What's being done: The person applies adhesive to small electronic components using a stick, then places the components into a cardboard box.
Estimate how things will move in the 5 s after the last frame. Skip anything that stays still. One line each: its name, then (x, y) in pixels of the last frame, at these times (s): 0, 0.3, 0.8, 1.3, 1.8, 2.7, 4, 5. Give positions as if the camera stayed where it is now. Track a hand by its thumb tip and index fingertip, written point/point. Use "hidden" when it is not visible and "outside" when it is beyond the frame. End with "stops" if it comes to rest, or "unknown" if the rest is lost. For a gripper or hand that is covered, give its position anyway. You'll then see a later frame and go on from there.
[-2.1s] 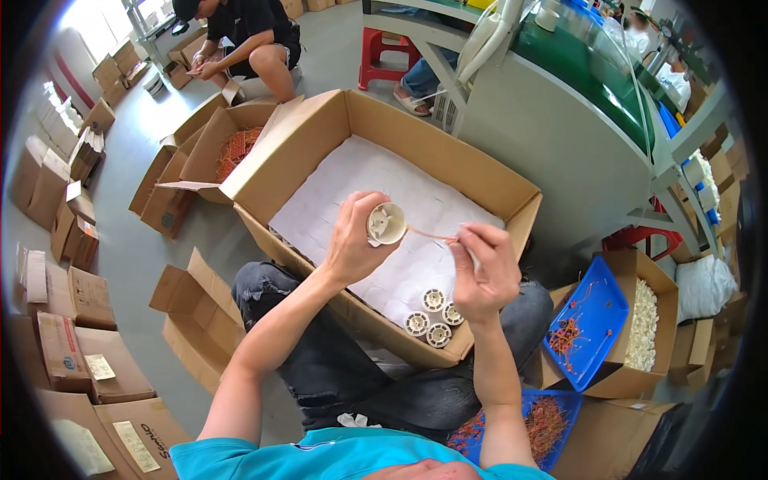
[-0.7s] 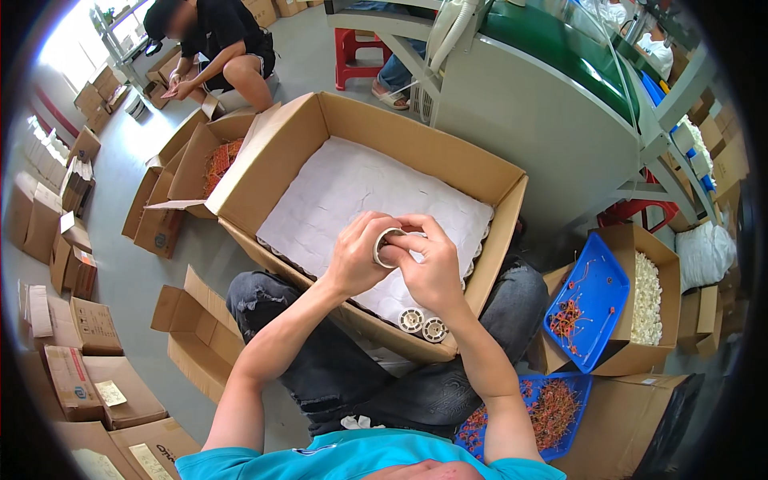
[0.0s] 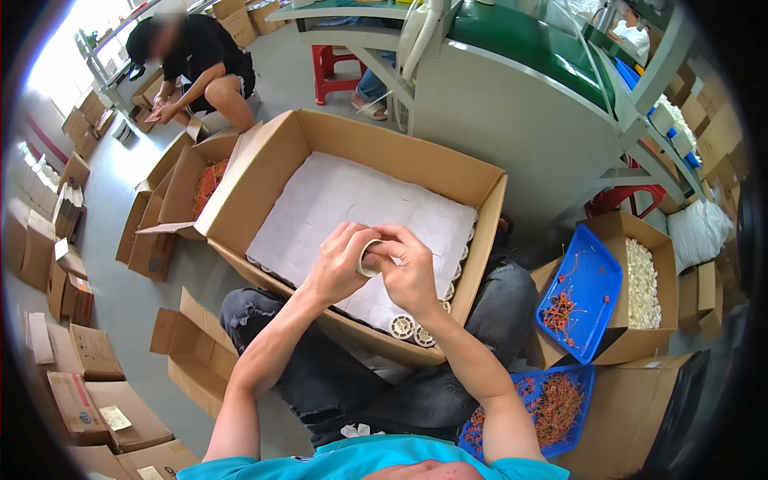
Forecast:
white plastic lamp socket: (370, 257) (367, 257) (370, 253) (373, 250) (421, 135) (483, 2) stops
white plastic lamp socket: (416, 300) (416, 300) (416, 300) (416, 300) (416, 300) (416, 300) (427, 238) (352, 249)
left hand: (379, 258)/(380, 236) (370, 261)/(376, 237) (375, 257)/(377, 231) (384, 252)/(387, 228) (441, 156)/(429, 112) (476, 94)/(479, 63) (425, 244)/(423, 224) (369, 266)/(356, 241)
right hand: (369, 257)/(365, 248) (367, 259)/(363, 249) (369, 253)/(365, 243) (374, 249)/(370, 238) (454, 205)/(465, 185) (449, 211)/(457, 189) (581, 303)/(586, 298) (385, 239)/(382, 229)

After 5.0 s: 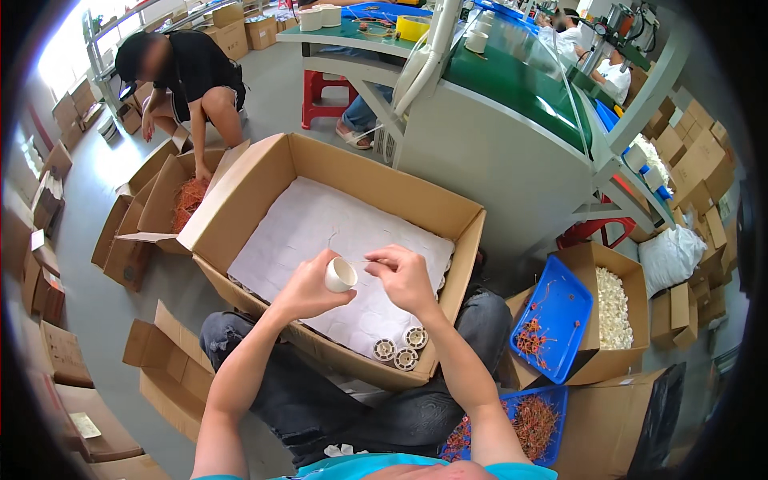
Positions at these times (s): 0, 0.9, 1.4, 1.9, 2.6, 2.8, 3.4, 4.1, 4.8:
white plastic lamp socket: (341, 275) (343, 265) (348, 269) (358, 278) (359, 279) (359, 279) (395, 214) (459, 45) (479, 44)
small component with orange wires: (366, 264) (386, 265) (376, 263) hidden hidden hidden (385, 215) hidden hidden
left hand: (354, 292)/(341, 268) (362, 276)/(348, 241) (367, 282)/(355, 247) (364, 283)/(364, 256) (370, 283)/(368, 258) (367, 282)/(368, 258) (400, 229)/(398, 191) (446, 42)/(435, 29) (377, 366)/(384, 330)
right hand: (370, 267)/(366, 257) (395, 268)/(402, 260) (387, 267)/(391, 254) (357, 283)/(356, 270) (359, 280)/(355, 271) (358, 278)/(354, 270) (411, 242)/(420, 222) (411, 244)/(425, 218) (569, 308)/(575, 296)

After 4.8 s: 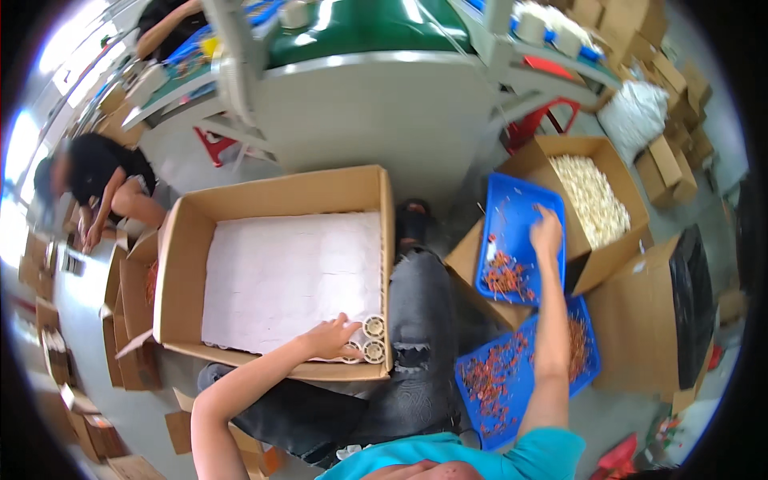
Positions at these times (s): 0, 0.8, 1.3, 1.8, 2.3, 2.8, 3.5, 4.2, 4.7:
white plastic lamp socket: (350, 352) (270, 292) (240, 322) (233, 334) (243, 338) (246, 336) (261, 335) (266, 330) (261, 307)
small component with orange wires: hidden (496, 175) (278, 294) (286, 282) (266, 316) (269, 319) hidden hidden (266, 305)
left hand: (359, 365)/(355, 327) (290, 298)/(298, 263) (281, 319)/(273, 298) (286, 333)/(265, 306) (299, 331)/(260, 308) (299, 331)/(263, 308) (298, 323)/(278, 305) (299, 325)/(281, 306) (289, 307)/(266, 281)
right hand: (535, 221)/(537, 205) (509, 193)/(508, 186) (280, 296)/(275, 286) (295, 282)/(288, 275) (280, 313)/(272, 305) (278, 321)/(264, 311) (282, 329)/(273, 320) (283, 325)/(273, 322) (282, 305)/(270, 294)

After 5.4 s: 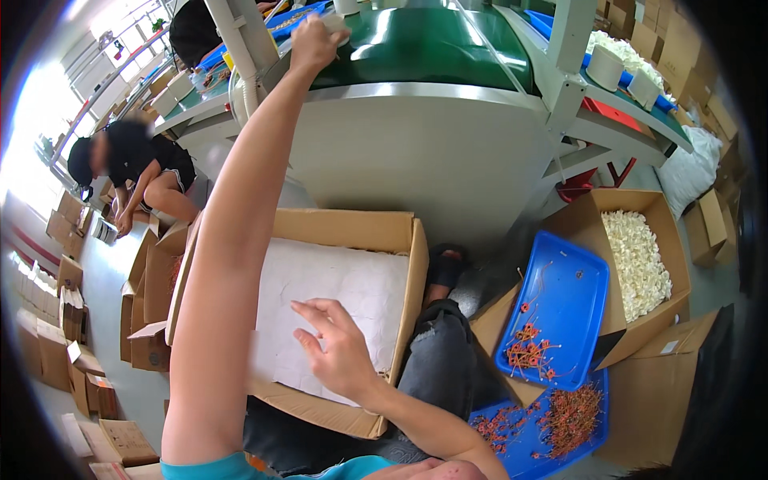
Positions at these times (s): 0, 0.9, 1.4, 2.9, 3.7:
white plastic lamp socket: hidden (389, 374) (388, 354) (251, 364) (258, 348)
small component with orange wires: hidden hidden (556, 328) (299, 328) (273, 357)
left hand: (350, 27)/(317, 15) (386, 398)/(394, 361) (390, 371)/(392, 343) (276, 382)/(274, 359) (285, 344)/(259, 323)
right hand: (299, 334)/(295, 305) (532, 291)/(537, 277) (558, 330)/(559, 322) (307, 330)/(302, 318) (291, 350)/(277, 350)

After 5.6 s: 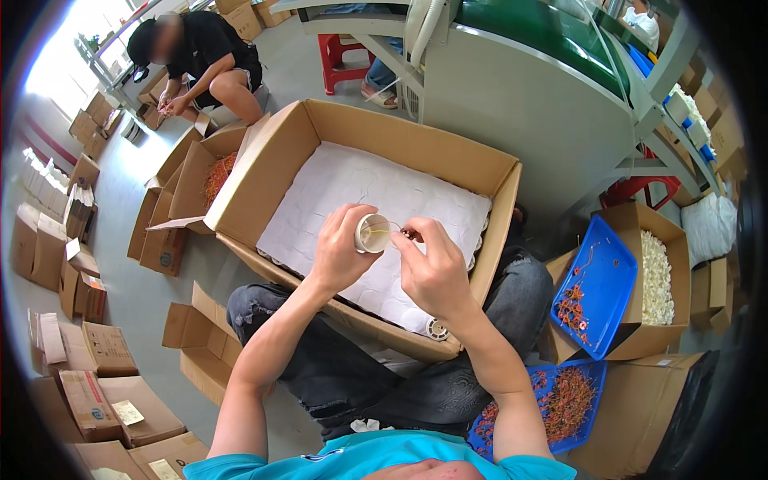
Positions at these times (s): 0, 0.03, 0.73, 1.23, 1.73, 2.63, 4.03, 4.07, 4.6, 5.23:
white plastic lamp socket: (373, 233) (373, 233) (385, 241) (385, 246) (379, 245) (383, 252) (384, 248) (384, 248) (421, 130) outside
small component with orange wires: (401, 232) (401, 232) hidden hidden hidden hidden (378, 248) (378, 248) (415, 134) hidden
left hand: (378, 244)/(374, 212) (379, 243)/(373, 212) (389, 248)/(389, 220) (393, 251)/(391, 223) (393, 244)/(385, 219) (395, 258)/(387, 232) (399, 255)/(391, 229) (399, 255)/(391, 229) (434, 154)/(417, 104) outside
right hand: (406, 250)/(398, 235) (405, 250)/(398, 235) (386, 243)/(382, 233) (382, 249)/(379, 234) (385, 246)/(383, 237) (382, 253)/(378, 243) (390, 248)/(384, 239) (390, 248)/(384, 238) (445, 216)/(449, 193) (425, 221)/(430, 196)

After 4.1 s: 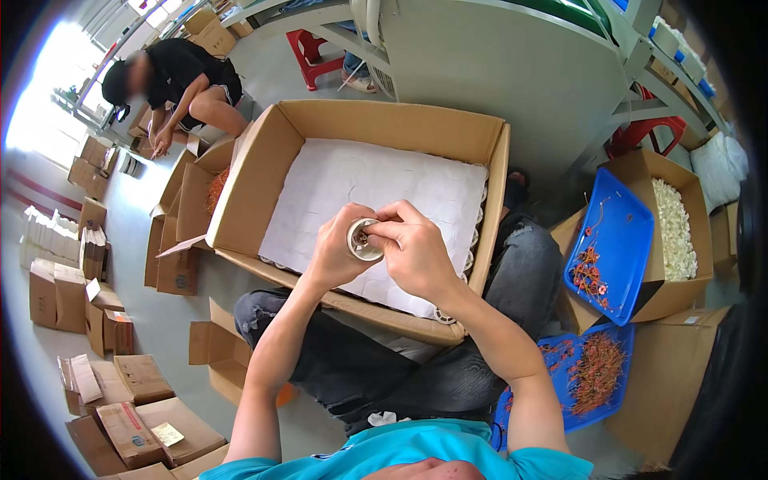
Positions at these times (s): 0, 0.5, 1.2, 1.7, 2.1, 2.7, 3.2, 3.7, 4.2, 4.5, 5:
white plastic lamp socket: (365, 239) (378, 109) outside outside outside outside outside outside hidden hidden hidden
white plastic lamp socket: (444, 316) (444, 316) (444, 316) (444, 316) (451, 301) (404, 223) (329, 235) (320, 230) (321, 224) (320, 225) (357, 240)
small component with orange wires: (362, 239) (375, 115) hidden hidden hidden hidden hidden hidden hidden hidden hidden
small component with orange wires: hidden hidden hidden hidden (600, 289) (545, 188) (384, 212) (400, 179) (367, 232) (365, 233) hidden
left hand: (388, 242)/(373, 217) (402, 132)/(371, 83) outside (417, 324)/(442, 283) (435, 310)/(456, 287) (427, 257)/(434, 211) (375, 254)/(371, 233) (368, 229)/(339, 203) (362, 218)/(331, 196) (361, 219)/(331, 196) (389, 238)/(375, 212)
right hand: (375, 237)/(367, 228) (423, 195)/(424, 170) (406, 203)/(406, 176) (603, 255)/(608, 247) (606, 297)/(606, 293) (556, 192)/(551, 179) (393, 206)/(387, 199) (424, 190)/(425, 178) (388, 234)/(383, 220) (383, 237)/(376, 223) (375, 242)/(370, 230)

